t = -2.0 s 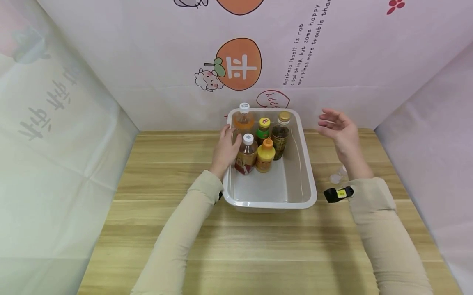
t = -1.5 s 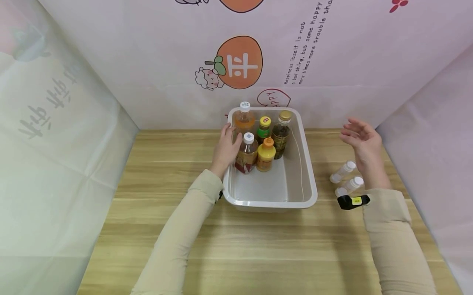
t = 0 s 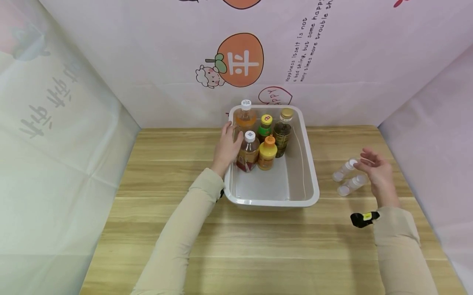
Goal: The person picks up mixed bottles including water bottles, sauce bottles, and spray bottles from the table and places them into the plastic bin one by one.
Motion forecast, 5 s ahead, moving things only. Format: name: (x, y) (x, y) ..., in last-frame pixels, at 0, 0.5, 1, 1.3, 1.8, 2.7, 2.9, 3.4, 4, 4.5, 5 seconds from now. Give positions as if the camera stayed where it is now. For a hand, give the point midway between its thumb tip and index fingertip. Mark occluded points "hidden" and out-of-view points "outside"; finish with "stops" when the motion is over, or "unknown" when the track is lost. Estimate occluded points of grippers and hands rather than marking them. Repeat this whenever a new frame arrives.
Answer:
small clear bottle with white cap: (345, 170) (345, 170) (345, 169) (345, 170) (347, 167) (354, 138) (350, 133) (335, 126) (308, 131) (293, 142) (290, 145)
right hand: (363, 157) (357, 159) (353, 157) (355, 156) (364, 153) (376, 120) (371, 114) (353, 105) (320, 108) (299, 122) (294, 128)

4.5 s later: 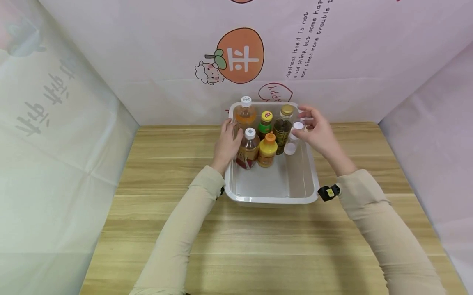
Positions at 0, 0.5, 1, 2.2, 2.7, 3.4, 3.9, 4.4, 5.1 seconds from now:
small clear bottle with white cap: (294, 138) (290, 142) (286, 144) (280, 155) (280, 155) (281, 155) (281, 152) stops
right hand: (300, 119) (295, 125) (289, 129) (286, 141) (286, 142) (287, 141) (287, 141) (284, 140) (287, 129)

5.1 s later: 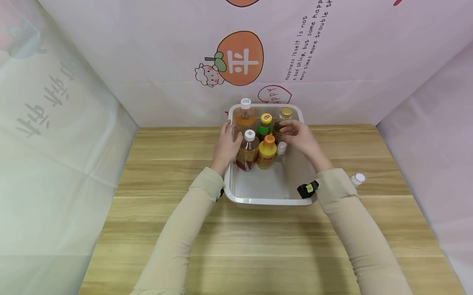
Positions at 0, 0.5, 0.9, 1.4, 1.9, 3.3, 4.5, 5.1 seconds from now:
small clear bottle with white cap: (355, 181) (355, 181) (355, 181) (355, 181) (355, 181) (349, 182) (349, 157) (332, 137)
right hand: (287, 131) (306, 123) (331, 124) (357, 130) (369, 148) (356, 166) (362, 140) (343, 119)

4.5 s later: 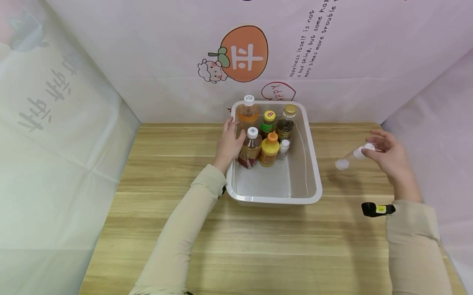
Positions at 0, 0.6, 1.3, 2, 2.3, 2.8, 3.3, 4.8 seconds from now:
small clear bottle with white cap: (355, 157) (339, 136) (300, 141) (278, 155) (281, 158) (284, 154) (282, 156) (279, 159)
right hand: (368, 139) (349, 117) (302, 127) (279, 143) (284, 145) stops

